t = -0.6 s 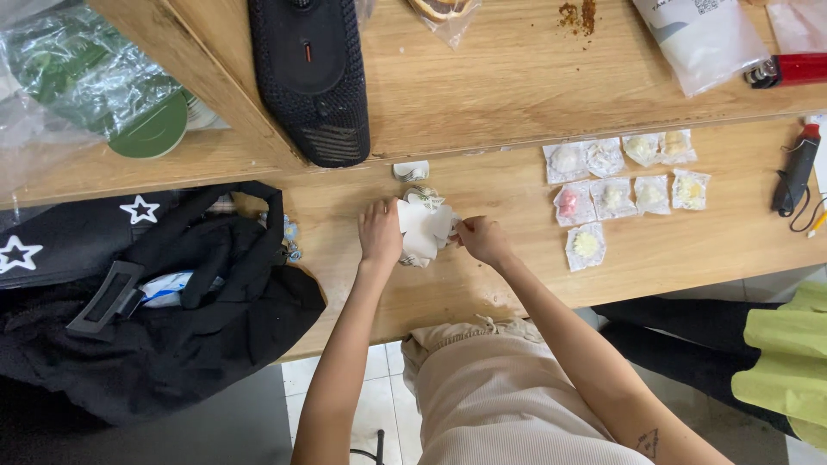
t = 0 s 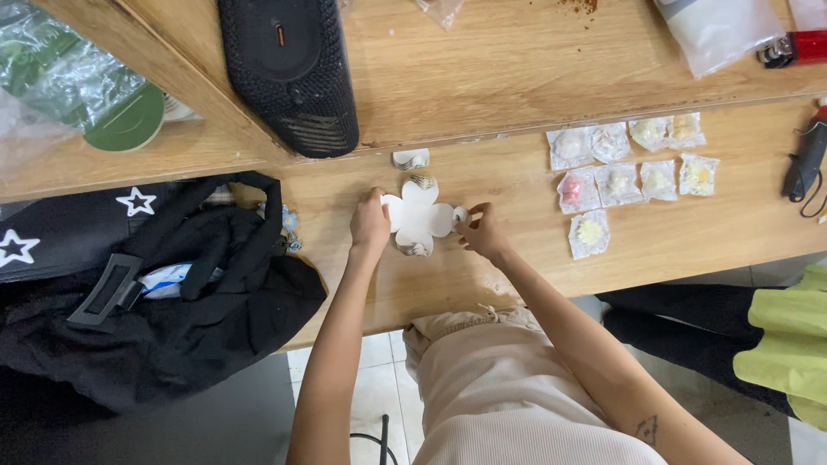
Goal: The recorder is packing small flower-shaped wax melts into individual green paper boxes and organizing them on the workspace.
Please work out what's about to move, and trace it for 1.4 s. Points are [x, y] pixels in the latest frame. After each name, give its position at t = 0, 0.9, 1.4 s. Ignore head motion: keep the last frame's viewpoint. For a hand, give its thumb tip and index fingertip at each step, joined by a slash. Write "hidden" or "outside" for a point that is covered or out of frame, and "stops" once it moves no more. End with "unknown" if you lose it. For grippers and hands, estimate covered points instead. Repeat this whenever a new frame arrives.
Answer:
left hand: [385, 205]/[381, 194] [409, 186]/[403, 174] [394, 176]/[387, 177]
right hand: [456, 223]/[472, 213] [433, 268]/[416, 252] [440, 275]/[421, 259]

